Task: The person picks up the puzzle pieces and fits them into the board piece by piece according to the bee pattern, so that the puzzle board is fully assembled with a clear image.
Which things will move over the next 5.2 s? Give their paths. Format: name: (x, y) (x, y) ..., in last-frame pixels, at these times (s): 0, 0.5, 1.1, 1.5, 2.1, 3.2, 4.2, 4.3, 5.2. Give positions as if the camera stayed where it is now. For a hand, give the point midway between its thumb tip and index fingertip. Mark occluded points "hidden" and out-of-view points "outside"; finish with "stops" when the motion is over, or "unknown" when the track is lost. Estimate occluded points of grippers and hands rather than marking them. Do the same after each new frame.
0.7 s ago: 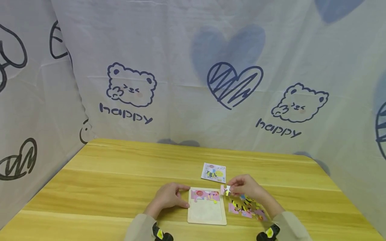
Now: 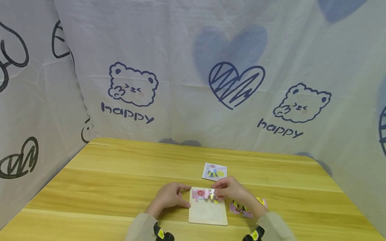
pink and white puzzle piece with bee tail: (210, 194) (201, 198) (198, 203) stops
right hand: (211, 187) (202, 191) (199, 195) (200, 196) (200, 200) (195, 200) (195, 198) (196, 197) (222, 189)

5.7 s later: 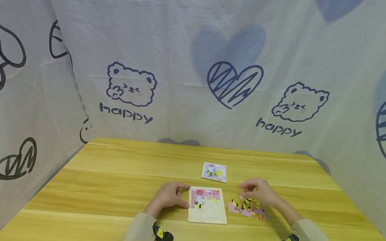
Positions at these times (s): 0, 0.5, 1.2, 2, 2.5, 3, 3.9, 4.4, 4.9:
puzzle piece with blue wing and bee stripes: (245, 199) (245, 199) (245, 197) (246, 196) (246, 194) (241, 189) (212, 200) (207, 203) (206, 203)
right hand: (236, 187) (243, 191) (241, 194) (242, 192) (242, 191) (238, 183) (212, 193) (207, 196) (206, 198)

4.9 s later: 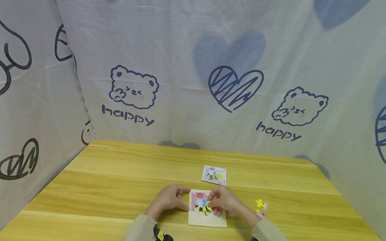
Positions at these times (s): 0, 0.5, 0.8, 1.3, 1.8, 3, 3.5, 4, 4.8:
right hand: (206, 200) (204, 200) (203, 200) (203, 201) (204, 201) (224, 193) (240, 193) (255, 196) (260, 200)

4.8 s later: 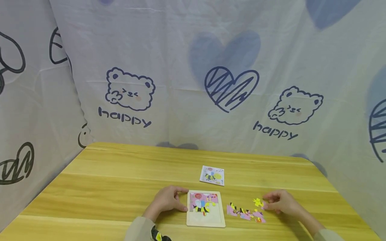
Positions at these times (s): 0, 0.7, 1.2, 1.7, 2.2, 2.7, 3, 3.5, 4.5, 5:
yellow bee face puzzle piece: (259, 203) (259, 203) (260, 201) (259, 200) (249, 196) (234, 197) (226, 199) (216, 203) (212, 206) (212, 207)
right hand: (258, 199) (258, 202) (259, 200) (258, 196) (248, 191) (234, 191) (227, 193) (218, 196) (213, 200) (212, 201)

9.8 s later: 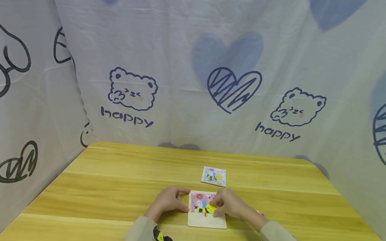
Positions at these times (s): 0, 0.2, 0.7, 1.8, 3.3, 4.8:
right hand: (209, 204) (209, 204) (214, 208) (214, 206) (204, 203) (190, 201)

